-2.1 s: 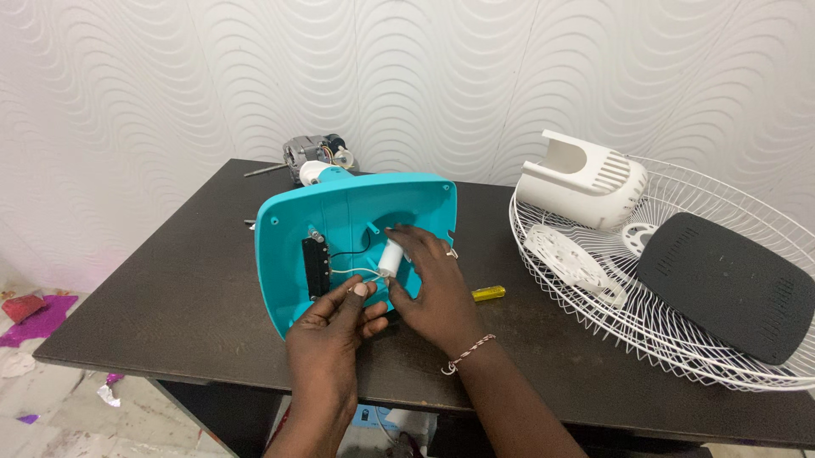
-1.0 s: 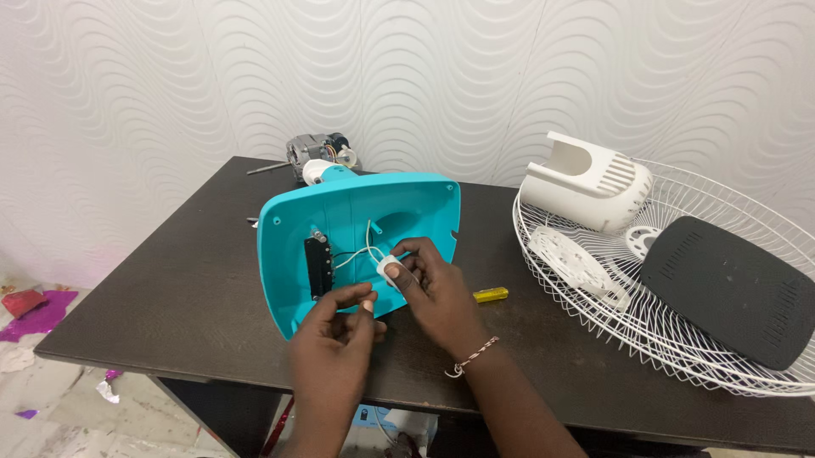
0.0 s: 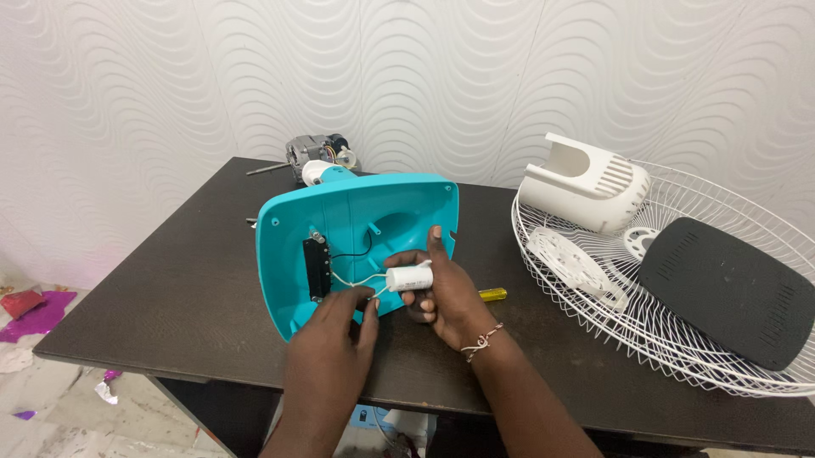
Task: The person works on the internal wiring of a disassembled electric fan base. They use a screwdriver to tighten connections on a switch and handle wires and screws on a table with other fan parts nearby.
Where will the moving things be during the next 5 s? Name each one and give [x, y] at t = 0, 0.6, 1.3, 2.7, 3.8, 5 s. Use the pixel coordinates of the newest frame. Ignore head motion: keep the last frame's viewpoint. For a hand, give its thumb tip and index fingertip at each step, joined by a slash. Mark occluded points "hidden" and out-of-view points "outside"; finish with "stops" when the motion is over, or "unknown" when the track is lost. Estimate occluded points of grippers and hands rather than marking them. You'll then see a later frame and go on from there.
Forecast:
white cylindrical capacitor with wires: [409, 277] [404, 262] [393, 256] [387, 287] hidden hidden
left hand: [374, 309]/[366, 295] [384, 320]/[370, 280] [381, 320]/[358, 274] [377, 334]/[352, 282] [352, 304]/[346, 290] [358, 307]/[352, 294]
right hand: [438, 229]/[393, 270] [433, 230]/[401, 253] [399, 246]/[402, 236] [370, 298]/[375, 274] [370, 295]/[367, 287] [372, 292]/[369, 288]

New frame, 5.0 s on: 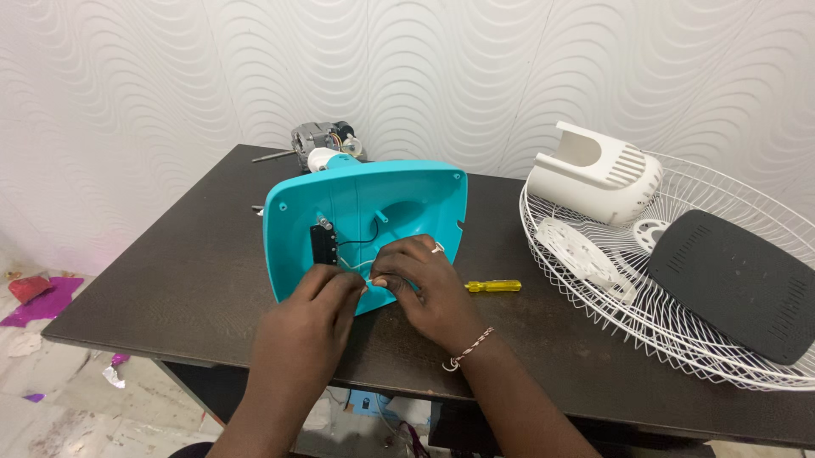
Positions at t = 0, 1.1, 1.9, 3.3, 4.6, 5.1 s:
white cylindrical capacitor with wires: hidden hidden hidden [398, 283] [403, 293] [392, 313]
left hand: [363, 297]/[357, 283] [336, 291]/[281, 257] [369, 319]/[355, 273] [384, 321]/[366, 273] [354, 293]/[348, 276] [356, 275]/[360, 284]
right hand: [377, 281]/[374, 277] [362, 281]/[367, 270] [361, 277]/[368, 268] [358, 270]/[365, 261] [370, 276]/[379, 268] [370, 277]/[378, 268]

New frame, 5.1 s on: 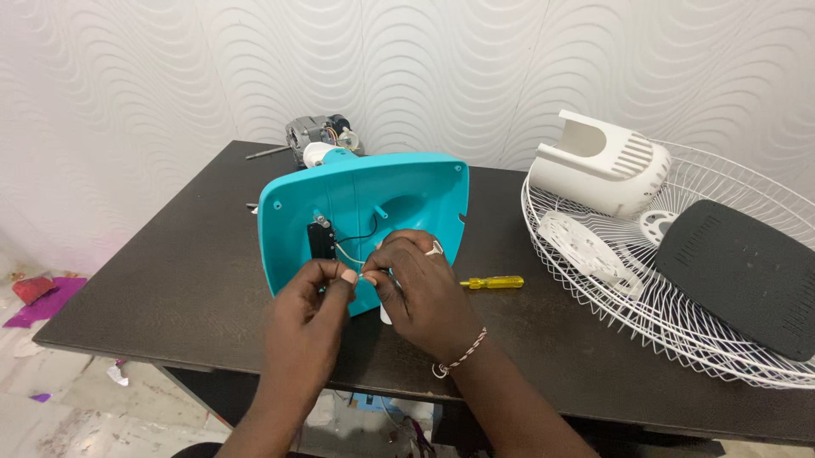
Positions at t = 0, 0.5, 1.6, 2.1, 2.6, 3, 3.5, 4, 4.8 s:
white cylindrical capacitor with wires: [386, 313] [390, 308] [391, 328] [390, 327] [411, 311] [399, 281] [386, 286] [384, 283] [378, 286]
left hand: [349, 275]/[354, 283] [350, 271]/[351, 294] [359, 276]/[347, 287] [341, 258]/[340, 312] [395, 279]/[401, 289] [379, 280]/[399, 301] [386, 298]/[390, 297] [384, 308]/[385, 294] [374, 313]/[356, 293]
right hand: [362, 277]/[371, 267] [360, 286]/[374, 279] [365, 288]/[377, 277] [375, 285]/[385, 277] [391, 255]/[400, 247] [357, 270]/[370, 262] [353, 278]/[360, 266] [349, 269]/[362, 261] [353, 282]/[362, 273]

